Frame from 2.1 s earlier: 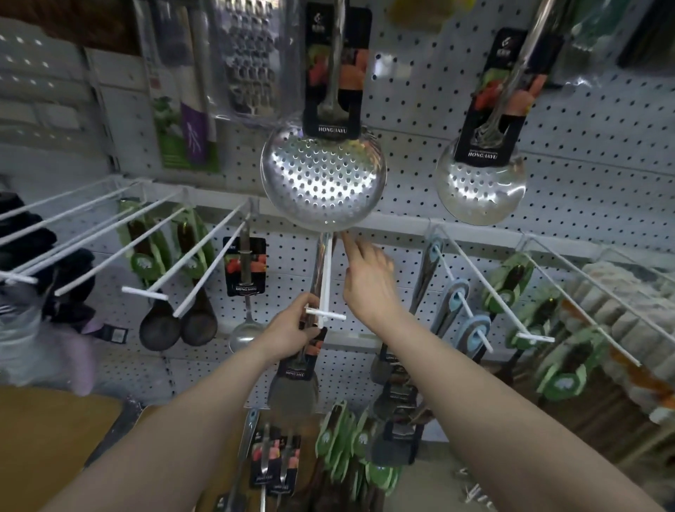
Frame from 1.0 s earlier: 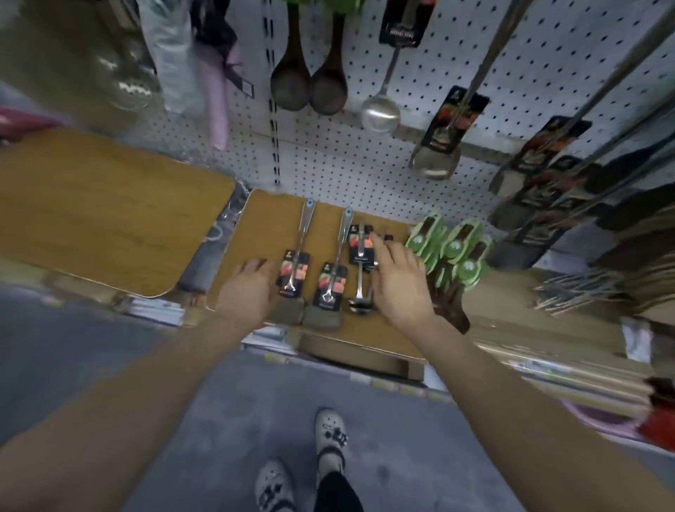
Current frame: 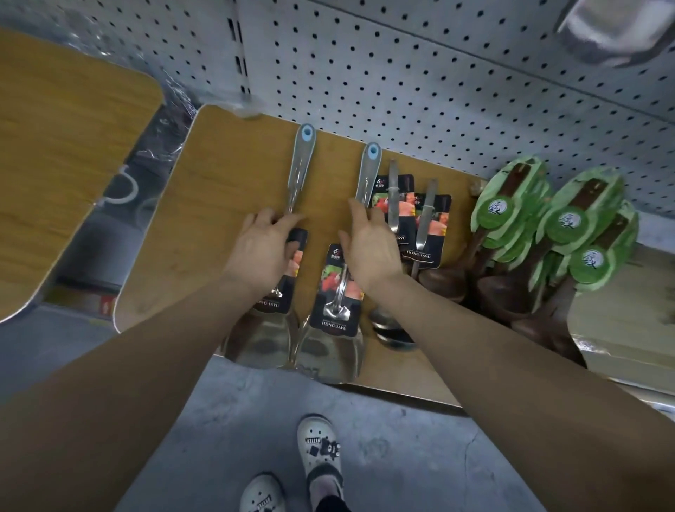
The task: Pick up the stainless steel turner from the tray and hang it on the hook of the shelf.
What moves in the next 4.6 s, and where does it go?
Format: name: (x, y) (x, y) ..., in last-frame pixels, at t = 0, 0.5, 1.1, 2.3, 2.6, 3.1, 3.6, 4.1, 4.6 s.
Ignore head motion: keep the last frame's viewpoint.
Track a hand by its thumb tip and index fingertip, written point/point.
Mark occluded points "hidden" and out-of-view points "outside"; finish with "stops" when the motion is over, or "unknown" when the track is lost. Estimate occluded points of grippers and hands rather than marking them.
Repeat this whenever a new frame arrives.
stainless steel turner with blue-tipped handle: (346, 269) (332, 300) outside hidden hidden hidden hidden hidden hidden
stainless steel turner with blue-tipped handle: (283, 253) (217, 302) hidden hidden hidden hidden hidden hidden hidden
left hand: (290, 240)/(298, 210) (221, 294)/(246, 251) outside unknown
right hand: (344, 231)/(352, 197) (331, 258)/(338, 199) unknown

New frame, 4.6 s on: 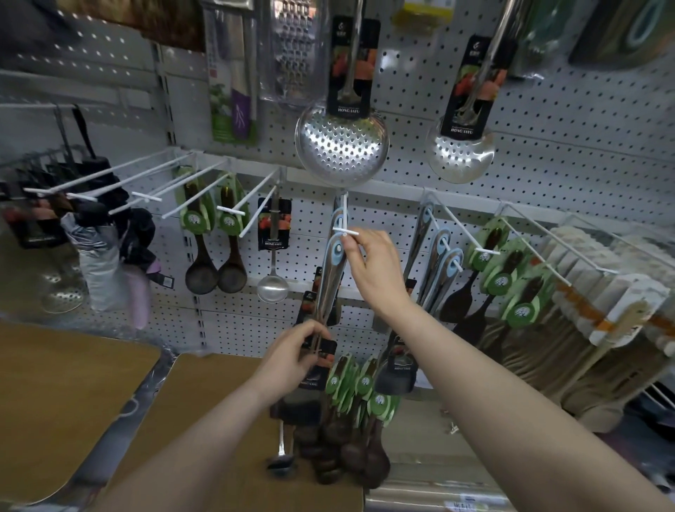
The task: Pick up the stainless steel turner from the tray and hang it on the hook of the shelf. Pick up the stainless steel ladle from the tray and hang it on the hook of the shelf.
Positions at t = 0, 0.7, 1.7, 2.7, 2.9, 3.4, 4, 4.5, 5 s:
stainless steel turner with blue-tipped handle: (320, 333) (333, 326) (350, 312) (341, 327) (332, 325) (326, 307) (330, 316) (327, 322) (327, 322)
left hand: (316, 356)/(330, 340) (344, 322)/(354, 297) (440, 278)/(462, 257) (349, 290)/(357, 262) (338, 280)/(340, 239) (338, 260)/(348, 234) (331, 269)/(349, 239) (265, 365)/(277, 337) (223, 488)/(237, 464)
right hand: (345, 235)/(338, 235) (453, 293)/(448, 274) (440, 229)/(432, 222) (457, 205)/(453, 212) (423, 218)/(419, 215) (358, 217)/(352, 205) (355, 218)/(352, 204) (361, 327)/(360, 306) (317, 459)/(314, 439)

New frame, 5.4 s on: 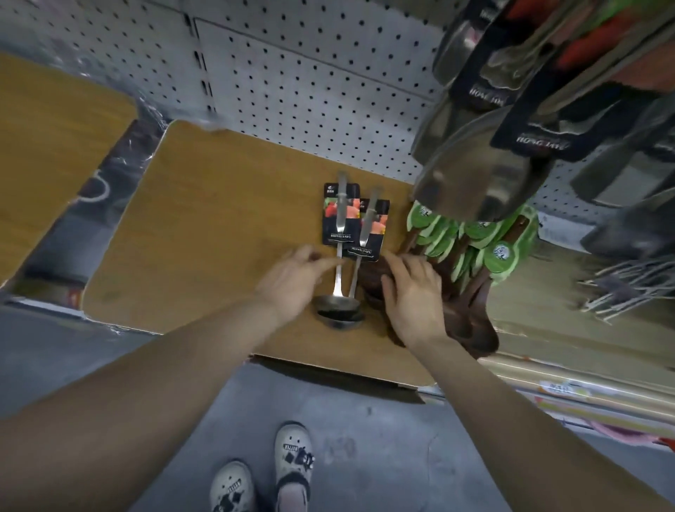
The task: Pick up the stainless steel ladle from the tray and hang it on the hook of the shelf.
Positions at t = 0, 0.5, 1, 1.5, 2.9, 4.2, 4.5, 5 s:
stainless steel ladle: (340, 243) (290, 243) (230, 278) (164, 347) outside outside outside outside
stainless steel ladle: (361, 251) (347, 256) (310, 281) (291, 371) outside outside stops
left hand: (311, 279)/(342, 253) (279, 285)/(297, 270) (210, 327)/(219, 309) (149, 416)/(175, 369) unknown
right hand: (390, 278)/(389, 253) (350, 242)/(348, 220) (307, 269)/(289, 251) (287, 344)/(279, 331) unknown

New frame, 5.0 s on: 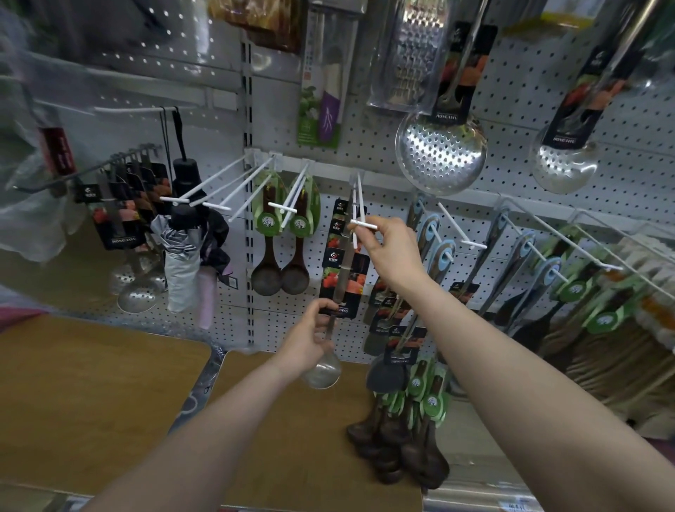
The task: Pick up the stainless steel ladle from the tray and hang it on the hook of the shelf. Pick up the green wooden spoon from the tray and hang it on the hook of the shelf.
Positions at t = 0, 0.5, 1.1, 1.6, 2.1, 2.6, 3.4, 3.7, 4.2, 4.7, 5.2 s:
wooden spoon with green card: (399, 395) (399, 395) (399, 395) (399, 395) (399, 395) (399, 395) (347, 416) (343, 419) (284, 434) (273, 468) (191, 453)
wooden spoon with green card: (430, 425) (430, 425) (430, 425) (430, 425) (421, 421) (391, 429) (372, 423) (370, 421) (376, 407) (350, 455) (288, 465)
left hand: (332, 346)/(338, 309) (314, 345)/(313, 305) (321, 447)/(322, 412) (380, 486)/(377, 446) (397, 476)/(386, 436) (368, 503)/(354, 474) (352, 447)/(347, 424) (344, 444)/(337, 419) (305, 440)/(304, 448) (281, 476)/(283, 479) (165, 488)/(173, 495)
right hand: (357, 226)/(351, 223) (378, 273)/(375, 246) (403, 462)/(397, 441) (426, 462)/(427, 438) (395, 450)/(402, 432) (375, 463)/(380, 448) (371, 439)/(364, 426) (377, 441)/(366, 427) (380, 428)/(373, 406) (348, 452)/(352, 435) (286, 455)/(296, 427)

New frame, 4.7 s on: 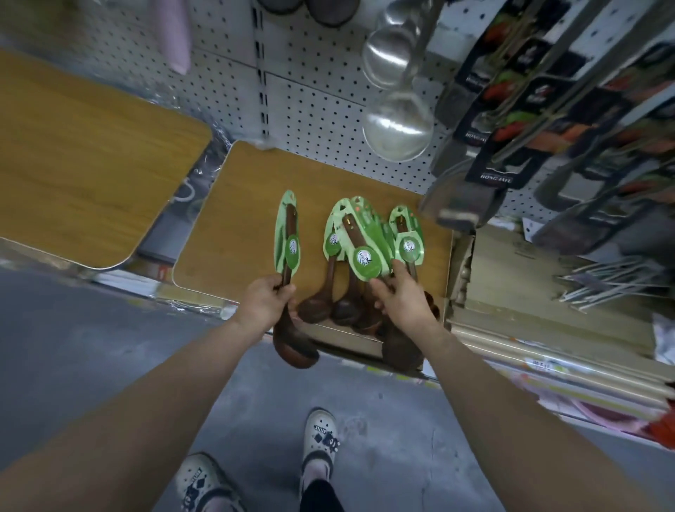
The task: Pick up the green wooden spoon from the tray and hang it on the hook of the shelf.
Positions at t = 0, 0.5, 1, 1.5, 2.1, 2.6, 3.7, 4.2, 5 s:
wooden spoon with green card: (288, 277) (109, 266) outside outside outside outside outside outside outside
wooden spoon with green card: (376, 283) (280, 285) (184, 70) outside outside outside outside stops
left hand: (288, 286)/(291, 290) (107, 270)/(129, 281) outside outside outside outside outside outside (175, 57)/outside
right hand: (374, 279)/(382, 263) (287, 265)/(307, 231) (217, 46)/outside unknown

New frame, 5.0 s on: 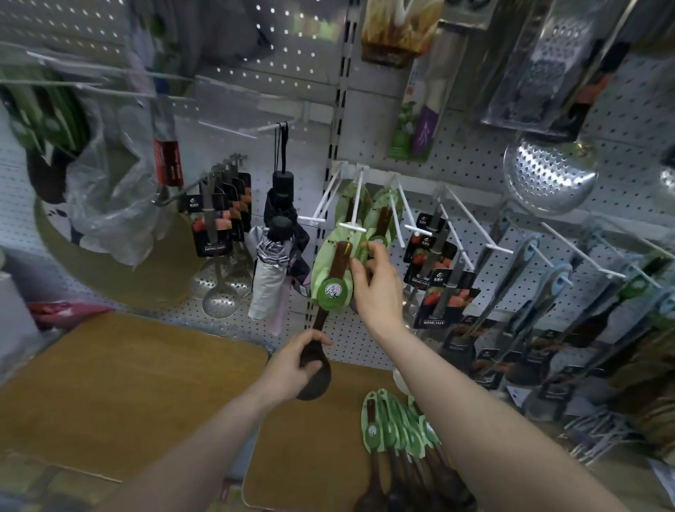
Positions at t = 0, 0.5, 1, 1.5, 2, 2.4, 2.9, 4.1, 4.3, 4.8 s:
wooden spoon with green card: (328, 306) (339, 267) stops
wooden spoon with green card: (372, 445) (372, 445) (372, 445) (372, 445) (372, 445) (358, 453) (317, 470) (269, 423) (266, 396) (283, 351)
wooden spoon with green card: (391, 445) (391, 445) (391, 445) (391, 445) (391, 445) (391, 445) (387, 452) (376, 447) (376, 420) (394, 349)
left hand: (320, 363)/(331, 343) (335, 323)/(344, 301) (319, 351)/(324, 325) (314, 466)/(324, 447) (366, 483)/(364, 450) (372, 477)/(369, 461) (319, 484)/(323, 479) (268, 475)/(282, 450) (265, 448)/(278, 422) (285, 398)/(298, 374)
right hand: (354, 257)/(361, 244) (363, 226)/(369, 213) (372, 271)/(377, 247) (394, 439)/(387, 419) (423, 478)/(415, 463) (411, 447)/(404, 435) (383, 437)/(391, 420) (366, 431)/(372, 391) (369, 402)/(384, 356) (394, 325)/(417, 279)

